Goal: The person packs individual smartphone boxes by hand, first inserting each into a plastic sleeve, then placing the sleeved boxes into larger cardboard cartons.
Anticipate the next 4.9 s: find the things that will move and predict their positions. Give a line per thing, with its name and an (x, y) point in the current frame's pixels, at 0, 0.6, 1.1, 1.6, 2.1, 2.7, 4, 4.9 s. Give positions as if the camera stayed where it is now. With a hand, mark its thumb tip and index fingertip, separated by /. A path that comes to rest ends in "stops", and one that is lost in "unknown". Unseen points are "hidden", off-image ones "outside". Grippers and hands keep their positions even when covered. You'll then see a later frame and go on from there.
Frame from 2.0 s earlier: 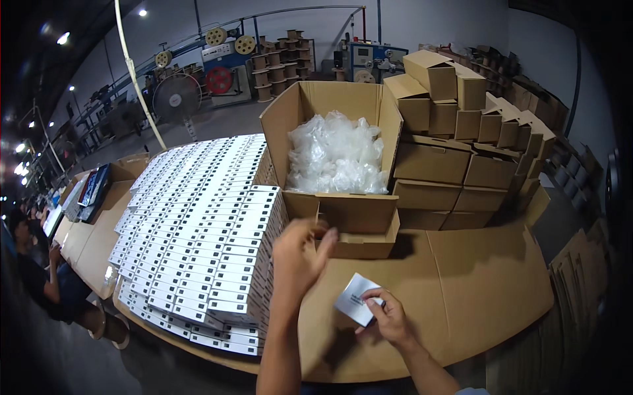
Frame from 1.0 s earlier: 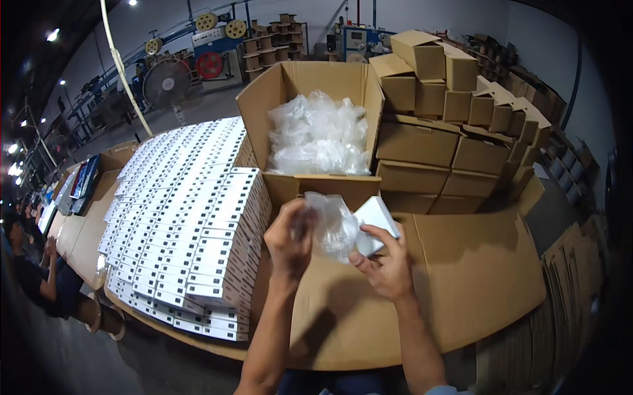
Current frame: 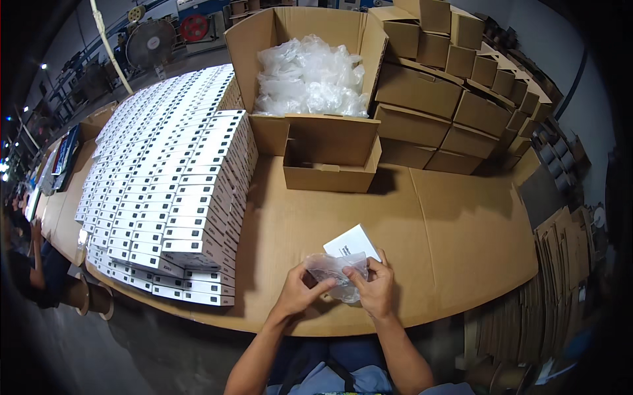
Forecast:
small white box with logo: (352, 249) (357, 221) (352, 251) (348, 255) (322, 246) (320, 239) (321, 261) (329, 266)
clear plastic sleeve: (335, 275) (339, 281) (339, 286) (336, 291) (318, 283) (316, 277) (321, 259) (329, 262)
left hand: (331, 272)/(331, 265) (339, 283)/(333, 270) (338, 284)/(336, 269) (332, 280)/(329, 266) (307, 253)/(315, 250) (287, 239)/(307, 236) (284, 244)/(300, 228) (314, 256)/(322, 258)
right hand: (343, 269)/(349, 267) (371, 240)/(391, 219) (371, 257)/(382, 236) (364, 249)/(367, 229) (352, 264)/(356, 239) (345, 273)/(348, 266) (349, 260)/(351, 247) (347, 264)/(343, 253)

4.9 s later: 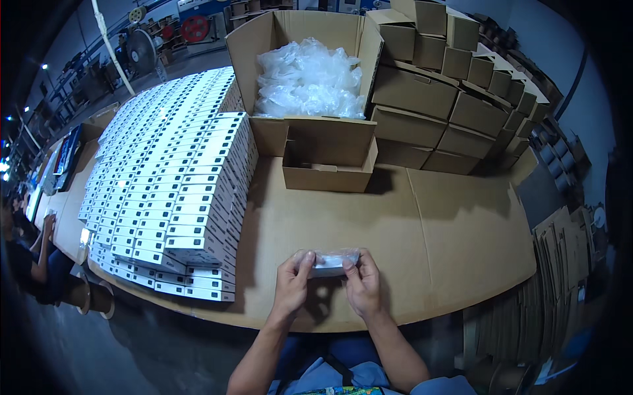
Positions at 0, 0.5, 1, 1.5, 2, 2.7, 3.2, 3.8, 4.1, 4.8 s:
small white box with logo: (327, 265) (327, 260) (342, 217) (377, 151) (385, 157) stops
clear plastic sleeve: (327, 261) (325, 255) (340, 215) (375, 148) (384, 154) stops
small open cardboard carton: (328, 158) (328, 158) (328, 158) (342, 162) (352, 158) stops
small white box with logo: hidden hidden hidden hidden (191, 253) (203, 244) (222, 280) (346, 236) (364, 227) (347, 88)
clear plastic sleeve: hidden hidden hidden hidden hidden hidden hidden hidden (286, 67) (293, 55)
left hand: (312, 255)/(321, 257) (311, 254)/(309, 229) (317, 222)/(313, 210) (309, 174)/(300, 157) (317, 169)/(304, 152) (203, 265)/(197, 241) (216, 304)/(214, 292) (274, 91)/(276, 79) (277, 69)/(278, 62) (278, 37)/(277, 34)
right hand: (345, 263)/(341, 252) (345, 267)/(338, 248) (355, 223)/(361, 206) (379, 163)/(385, 152) (387, 165)/(392, 160) (387, 168)/(398, 153) (311, 278)/(302, 256) (349, 243)/(341, 239) (362, 240)/(355, 229) (337, 102)/(338, 86)

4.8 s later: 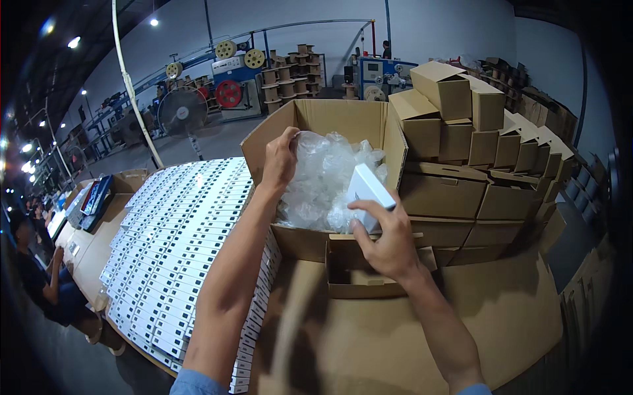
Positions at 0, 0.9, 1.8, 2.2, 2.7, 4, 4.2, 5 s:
small white box with logo: (369, 197) (372, 363) (390, 360) (368, 367) (359, 379) (333, 368) (328, 363) (333, 370)
clear plastic sleeve: (313, 156) (343, 370) outside outside outside outside stops
left hand: (296, 135)/(296, 132) (328, 381)/(333, 375) outside/(340, 393) outside outside/(335, 392) (308, 381)/(323, 383) (301, 375)/(319, 374) (303, 373)/(323, 373)
right hand: (356, 224)/(356, 206) (364, 381)/(358, 383) (392, 382)/(388, 367) outside outside outside/(366, 371) outside outside

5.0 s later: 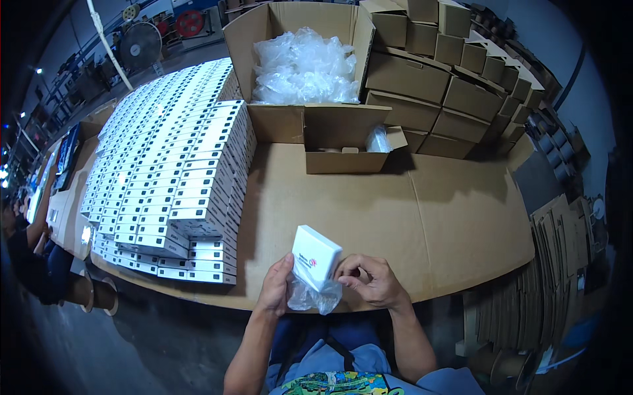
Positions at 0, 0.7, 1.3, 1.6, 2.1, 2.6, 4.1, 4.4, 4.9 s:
small white box with logo: (316, 257) (322, 262) (318, 267) (316, 259) (318, 258) (312, 258) (378, 133) (369, 139) (374, 141)
clear plastic sleeve: (315, 292) (324, 283) (320, 259) (316, 256) (318, 256) (315, 255) (385, 136) (376, 139) (380, 142)
left hand: (289, 254)/(308, 254) (289, 255)/(305, 250) (280, 253)/(289, 231) (285, 252)/(288, 229) (300, 258)/(307, 253) (296, 247)/(307, 250) (212, 249)/(189, 219) (210, 246)/(191, 219) (210, 235)/(197, 230)
right hand: (338, 283)/(343, 273) (345, 272)/(348, 267) (367, 270)/(368, 236) (328, 264)/(330, 244) (328, 266)/(327, 246) (337, 258)/(337, 242) (389, 142)/(393, 133) (384, 144)/(387, 137) (383, 147)/(385, 146)

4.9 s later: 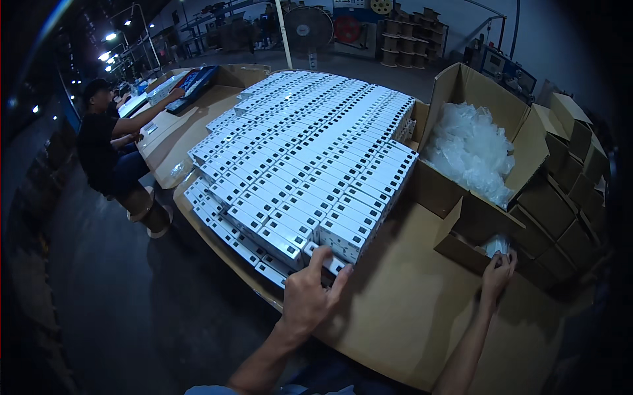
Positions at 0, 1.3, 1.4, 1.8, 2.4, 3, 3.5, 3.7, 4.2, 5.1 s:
small white box with logo: (327, 262) (489, 290) (491, 291) (498, 279) (534, 279) (467, 350) (441, 357) (471, 353) (469, 343) (457, 342)
clear plastic sleeve: hidden hidden (461, 117) (462, 103) (469, 290) (413, 347) (426, 335) (420, 337) (417, 339) (408, 331)
left hand: (345, 268)/(333, 256) (458, 127)/(463, 118) (449, 125)/(451, 119) (463, 94)/(458, 92) (467, 271)/(462, 271) (429, 319)/(422, 323) (420, 324)/(421, 320) (414, 315)/(410, 320) (413, 326)/(415, 317) (425, 314)/(417, 278)
right hand: (499, 255)/(500, 253) (458, 304)/(459, 299) (457, 307)/(459, 302) (465, 301)/(463, 298) (474, 292)/(482, 284) (433, 344)/(438, 345) (438, 341)/(421, 342) (439, 355)/(434, 340) (436, 340)/(433, 340) (413, 350)/(425, 345)

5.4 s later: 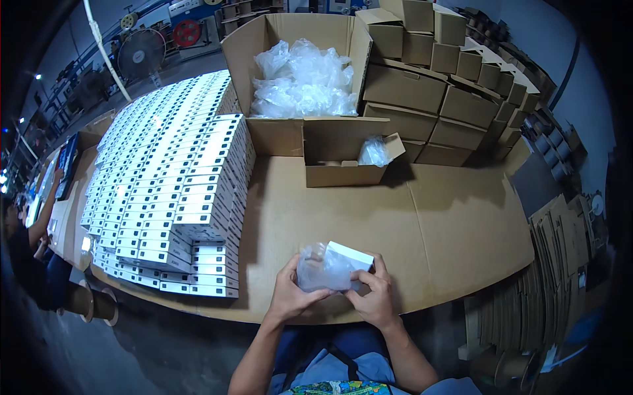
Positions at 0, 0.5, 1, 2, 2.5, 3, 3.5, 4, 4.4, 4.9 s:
small white box with logo: (348, 265) (371, 226) (347, 257) (326, 256) (325, 259) (326, 259) (329, 261) (329, 261) (330, 264) (369, 188)
clear plastic sleeve: (322, 269) (330, 276) (328, 275) (323, 270) (325, 255) (325, 257) (329, 259) (329, 257) (330, 263) (365, 184)
left hand: (331, 293)/(315, 255) (332, 292)/(319, 265) (332, 285)/(319, 265) (295, 253)/(301, 239) (288, 249)/(297, 235) (318, 267)/(316, 251) (309, 256)/(316, 260) (304, 250)/(312, 261) (321, 268)/(324, 252) (270, 259)/(264, 239)
right hand: (344, 287)/(350, 276) (388, 239)/(404, 227) (359, 255)/(371, 240) (352, 256)/(353, 252) (351, 256)/(353, 239) (339, 265)/(340, 245) (344, 262)/(340, 254) (343, 274)/(332, 260) (348, 268)/(343, 251) (384, 200)/(387, 187)

